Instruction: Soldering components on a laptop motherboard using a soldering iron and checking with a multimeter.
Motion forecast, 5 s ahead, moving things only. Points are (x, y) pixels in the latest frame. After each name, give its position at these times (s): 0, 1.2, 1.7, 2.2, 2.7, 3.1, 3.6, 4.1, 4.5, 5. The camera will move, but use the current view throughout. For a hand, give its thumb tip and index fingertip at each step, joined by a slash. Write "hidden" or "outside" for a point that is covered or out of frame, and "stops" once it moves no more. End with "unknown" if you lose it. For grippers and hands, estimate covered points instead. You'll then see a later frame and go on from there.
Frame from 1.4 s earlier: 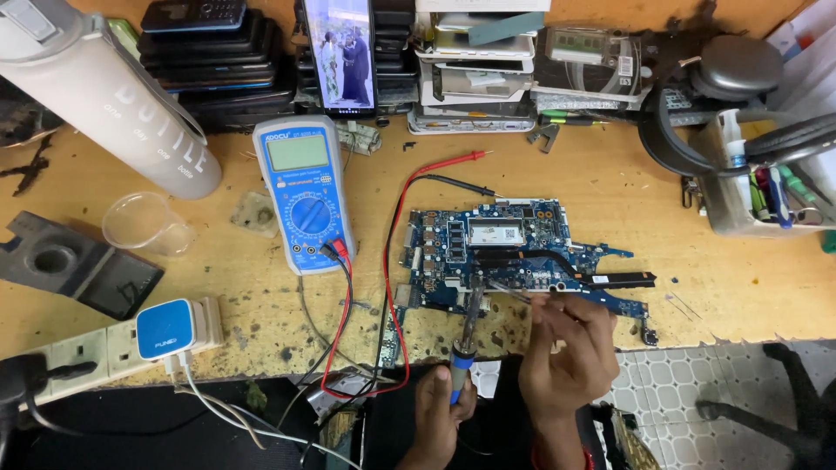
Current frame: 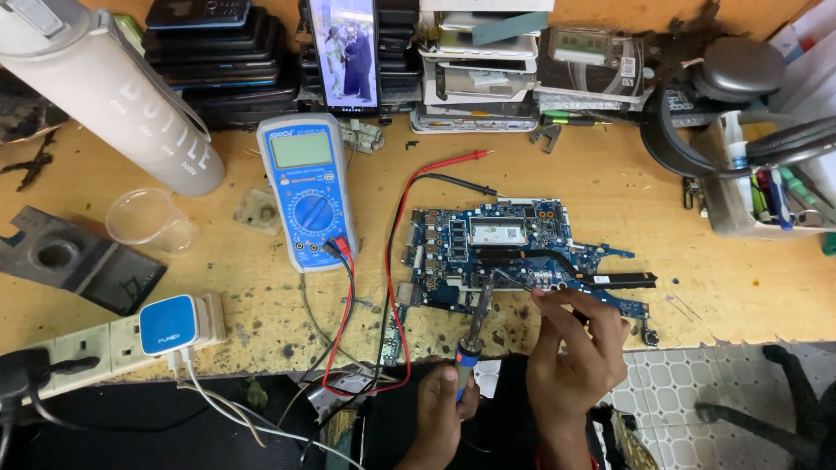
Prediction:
metal tweezers: (538, 295) (539, 296) (538, 295) (538, 295) (543, 292) (542, 300) (555, 291) (555, 290) (547, 288) (574, 284)
left hand: (451, 368)/(469, 391) (452, 370)/(468, 392) (454, 370)/(466, 396) (456, 371)/(469, 394) (459, 371)/(465, 399) (457, 372)/(467, 395) (457, 372)/(461, 397) (455, 377)/(468, 401) (454, 374)/(465, 404) (470, 377)/(468, 391)
right hand: (555, 297)/(535, 296) (553, 303)/(530, 289) (555, 302)/(524, 288) (551, 303)/(523, 287) (557, 308)/(531, 283) (541, 303)/(531, 297) (570, 294)/(553, 285) (565, 295)/(551, 282) (567, 302)/(539, 281) (573, 289)/(578, 276)

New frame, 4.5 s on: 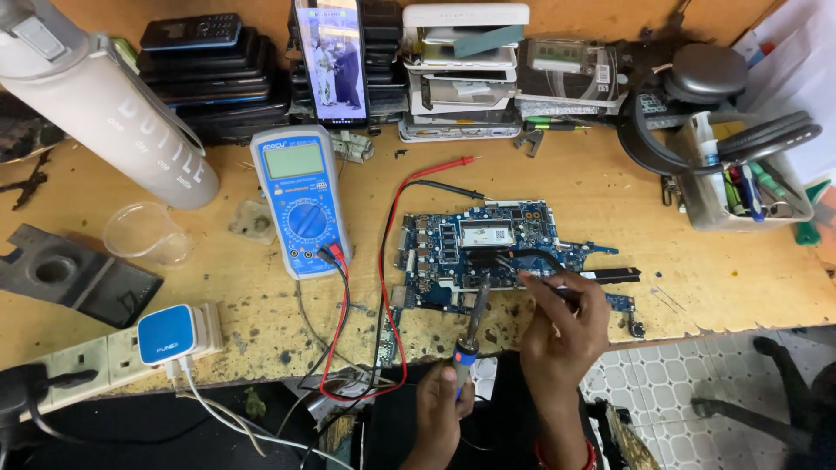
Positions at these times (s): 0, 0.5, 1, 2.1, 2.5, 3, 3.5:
metal tweezers: (536, 279) (560, 275) (526, 288) (510, 289) stops
right hand: (555, 293)/(527, 273) (560, 280)/(564, 267) (529, 290)/(525, 283) (530, 296)/(502, 282) (523, 290)/(510, 281) (527, 291)/(512, 281) (517, 293)/(502, 287)

